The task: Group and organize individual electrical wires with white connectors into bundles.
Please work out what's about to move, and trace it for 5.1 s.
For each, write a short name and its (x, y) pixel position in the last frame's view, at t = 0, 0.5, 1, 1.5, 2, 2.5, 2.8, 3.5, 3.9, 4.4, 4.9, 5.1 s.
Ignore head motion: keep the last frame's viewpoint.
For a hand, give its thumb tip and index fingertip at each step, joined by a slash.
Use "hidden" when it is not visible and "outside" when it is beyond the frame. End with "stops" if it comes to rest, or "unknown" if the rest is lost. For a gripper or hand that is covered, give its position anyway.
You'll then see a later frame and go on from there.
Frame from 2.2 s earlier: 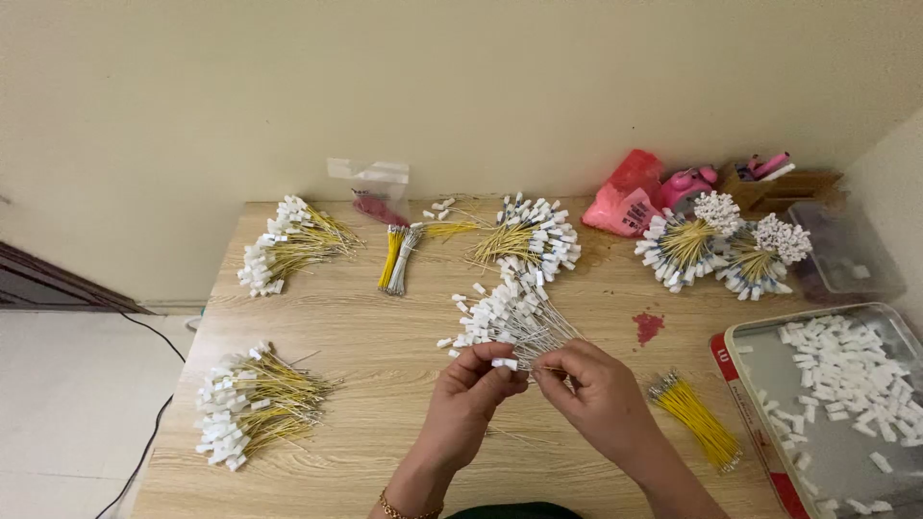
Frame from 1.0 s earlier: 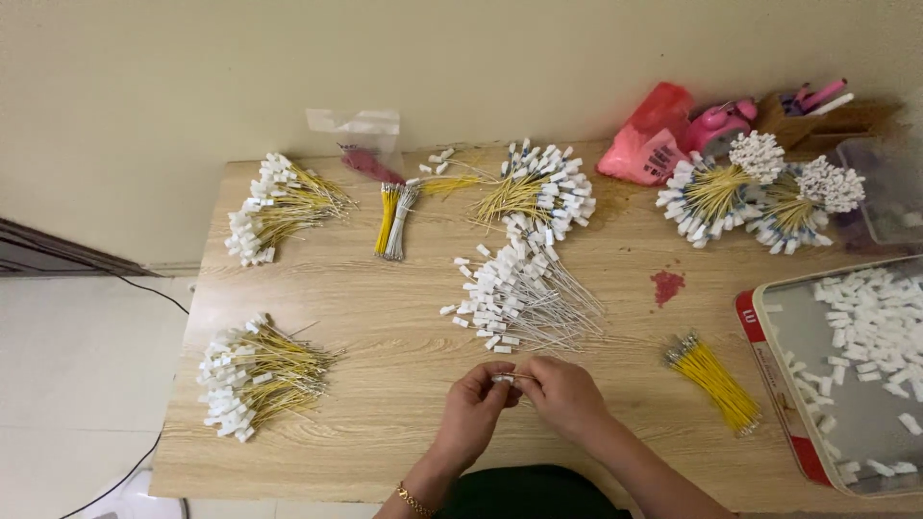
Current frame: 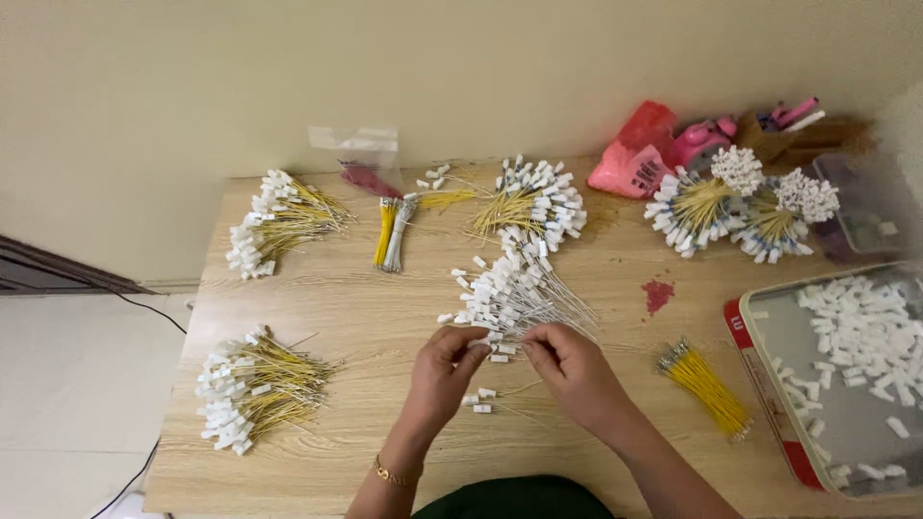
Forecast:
wire with white connector: (483, 343) (504, 348) (511, 358) (511, 371) (498, 391) hidden hidden hidden hidden hidden hidden hidden
wire with white connector: hidden hidden hidden hidden hidden hidden (492, 347) (484, 349) (515, 358) (515, 366) (516, 372) (519, 372)
few yellow wires: (525, 343) (533, 351) (533, 358) (529, 370) hidden hidden hidden hidden hidden hidden hidden hidden
few yellow wires: hidden hidden hidden hidden hidden hidden (706, 376) (683, 323) (563, 349) (556, 365) (549, 371) (545, 369)
left hand: (486, 349)/(486, 334) (493, 352)/(500, 334) (500, 359)/(509, 348) (503, 372)/(510, 362) (496, 389)/(498, 381) (485, 351)/(481, 339) (491, 351)/(492, 343) (486, 356)/(484, 345) (510, 364)/(512, 346) (501, 368)/(509, 355) (500, 369)/(510, 359) (505, 372)/(512, 361)
right hand: (527, 349)/(527, 340) (538, 362)/(538, 347) (537, 365)/(535, 354) (529, 373)/(536, 368) (536, 395)/(538, 390) (708, 375)/(713, 372) (715, 378)/(725, 373) (675, 331)/(673, 330) (562, 361)/(555, 349) (548, 374)/(551, 362) (542, 381)/(542, 371) (539, 379)/(536, 373)

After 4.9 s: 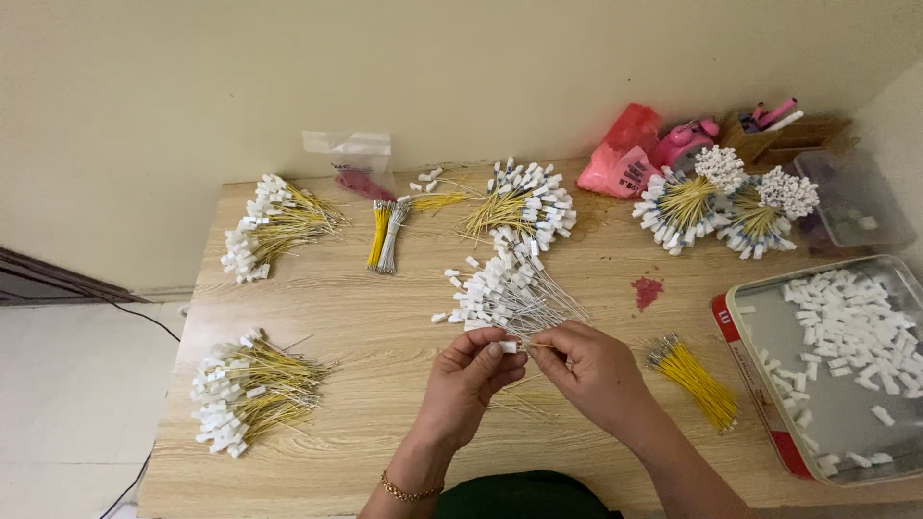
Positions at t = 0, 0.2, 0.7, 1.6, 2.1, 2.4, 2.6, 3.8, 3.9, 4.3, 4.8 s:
wire with white connector: hidden hidden hidden (493, 344) (500, 345) (493, 338) (501, 340) (508, 352) (511, 355) (505, 361) hidden
left hand: (494, 345)/(503, 336) (498, 348)/(506, 339) (500, 354)/(506, 349) (489, 347)/(486, 335) (501, 351)/(498, 339) (498, 342)/(499, 335) (492, 338)/(506, 338) (488, 338)/(511, 345) (494, 340)/(517, 349) (493, 349)/(510, 360) (507, 341)/(507, 328)
right hand: (534, 353)/(534, 345) (532, 352)/(528, 348) (527, 359)/(529, 354) (523, 384)/(520, 372) (543, 348)/(539, 341) (538, 345)/(536, 336) (534, 350)/(532, 343) (533, 358)/(536, 349) (529, 361)/(533, 357) (517, 362)/(522, 361) (528, 380)/(528, 375)

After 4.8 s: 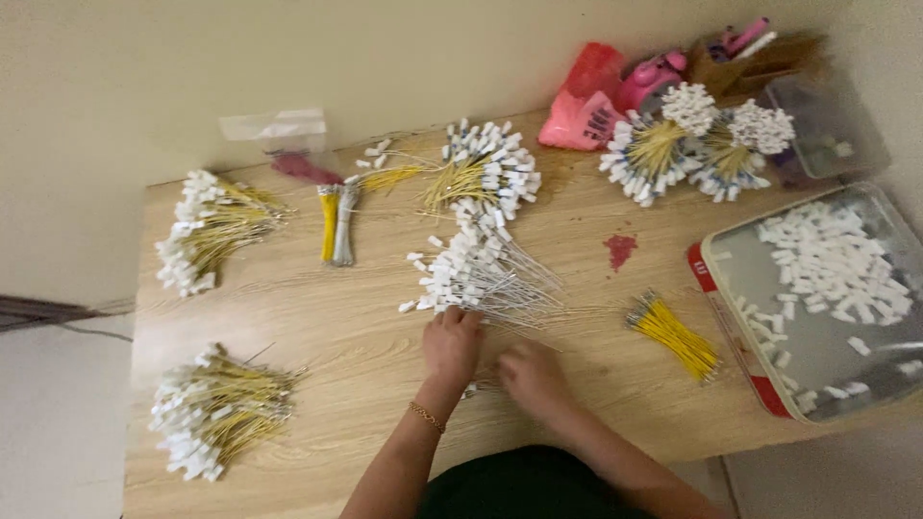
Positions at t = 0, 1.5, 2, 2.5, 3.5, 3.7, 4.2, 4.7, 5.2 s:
wire with white connector: (459, 313) (453, 328) (460, 341) (460, 347) (463, 349) (461, 355) hidden hidden hidden
small bunch of yellow wires: hidden (649, 283) (528, 330) (518, 341) (495, 342) (490, 348) (544, 312) (538, 329) (513, 343)
left hand: (476, 330)/(475, 316) (459, 333)/(457, 319) (455, 349)/(458, 324) (445, 349)/(457, 328) (456, 351)/(465, 337) (455, 358)/(460, 345) (446, 361)/(441, 350) (453, 331)/(448, 324) (454, 337)/(454, 324)
right hand: (502, 369)/(502, 363) (623, 289)/(619, 288) (509, 344)/(507, 339) (501, 356)/(505, 346) (484, 357)/(492, 349) (480, 359)/(485, 355) (538, 319)/(541, 322) (525, 336)/(524, 333) (503, 354)/(496, 340)

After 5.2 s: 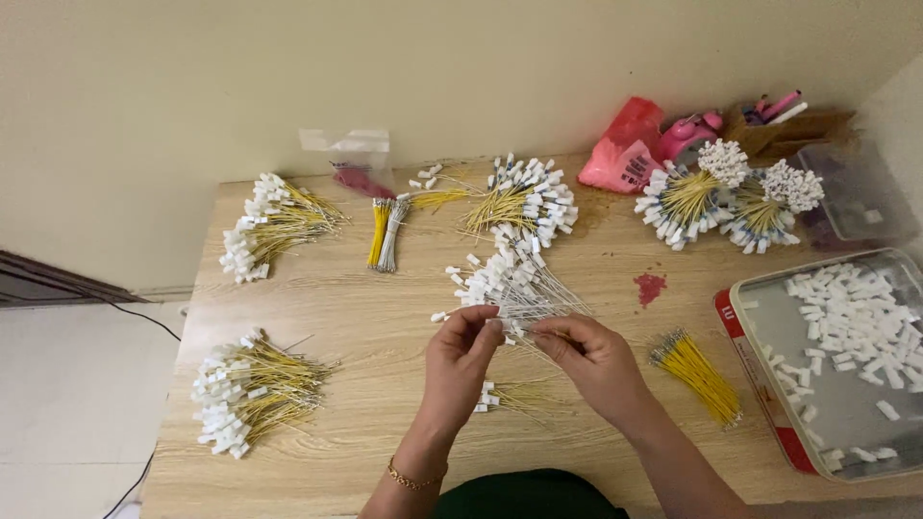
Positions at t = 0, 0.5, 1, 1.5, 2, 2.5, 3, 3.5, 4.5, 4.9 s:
wire with white connector: (498, 323) (514, 339) (512, 341) (517, 346) (507, 356) hidden hidden hidden hidden hidden
wire with white connector: hidden hidden hidden hidden hidden (495, 338) (485, 336) (484, 311) (505, 331) (507, 335)
small bunch of yellow wires: (551, 336) (560, 348) (556, 349) (550, 343) (523, 349) (569, 332) (552, 338) (544, 322) (533, 330) (527, 327)
left hand: (496, 324)/(497, 313) (494, 335)/(501, 327) (494, 337)/(503, 327) (500, 344)/(507, 334) (495, 355)/(502, 350) (485, 363)/(477, 353) (487, 341)/(481, 337) (475, 312)/(481, 303) (489, 328)/(497, 318) (489, 345)/(495, 339)
right hand: (540, 344)/(535, 332) (544, 352)/(540, 332) (545, 352)/(541, 335) (541, 352)/(542, 340) (518, 360)/(522, 353) (567, 343)/(565, 330) (542, 346)/(537, 340) (532, 330)/(531, 315) (527, 344)/(529, 330) (522, 337)/(527, 338)

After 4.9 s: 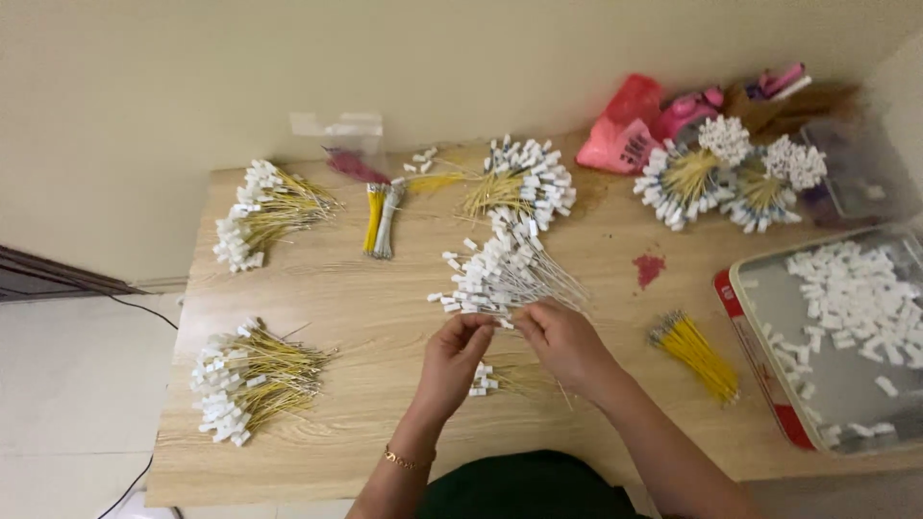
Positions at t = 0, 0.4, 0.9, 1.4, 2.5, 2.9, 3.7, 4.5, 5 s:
wire with white connector: hidden (534, 334) (539, 325) (509, 316) (505, 319) (488, 323) hidden hidden hidden
small bunch of yellow wires: (524, 313) (595, 328) (584, 326) (557, 316) (539, 321) (512, 314) (557, 324) (532, 314) (525, 321)
left hand: (486, 332)/(492, 326) (492, 356)/(489, 349) (535, 337)/(537, 330) (503, 323)/(509, 308) (505, 325)/(508, 305) (485, 331)/(487, 315) (505, 333)/(502, 325) (489, 329)/(495, 309) (482, 322)/(487, 306)
right hand: (519, 323)/(524, 323) (586, 334)/(591, 332) (574, 335)/(573, 330) (550, 325)/(548, 312) (530, 329)/(532, 320) (511, 323)/(513, 321) (554, 336)/(552, 329) (533, 323)/(537, 308) (521, 329)/(526, 317)

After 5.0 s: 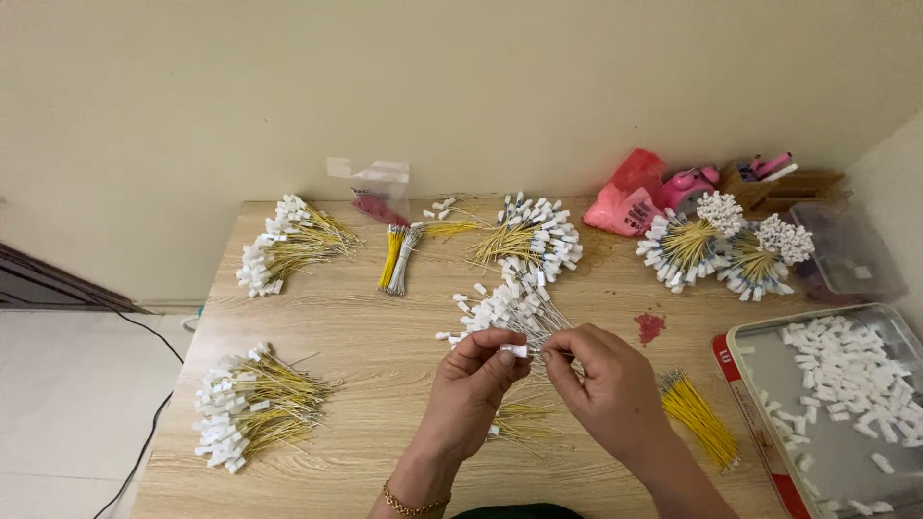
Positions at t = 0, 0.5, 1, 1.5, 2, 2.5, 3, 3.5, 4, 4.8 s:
wire with white connector: (515, 350) (518, 357) (496, 399) hidden hidden hidden hidden hidden hidden hidden
wire with white connector: hidden hidden (446, 339) (450, 336) (457, 325) (459, 339) (499, 343) (500, 354) (507, 363) (489, 409)
small bunch of yellow wires: hidden hidden hidden hidden (686, 393) (722, 354) (607, 323) (551, 355) (545, 366) (513, 404)
left hand: (506, 353)/(511, 338) (511, 362)/(515, 346) (461, 376)/(460, 362) (446, 335)/(447, 332) (449, 327)/(456, 319) (450, 348)/(454, 338) (501, 352)/(499, 340) (502, 359)/(506, 344) (506, 368)/(513, 351) (490, 414)/(493, 406)
right hand: (546, 359)/(551, 349) (538, 364)/(539, 355) (510, 401)/(514, 402) (669, 390)/(673, 379) (692, 396)/(700, 392) (726, 374)/(731, 359) (593, 336)/(590, 332) (537, 364)/(539, 352) (532, 374)/(534, 361) (506, 416)/(510, 409)

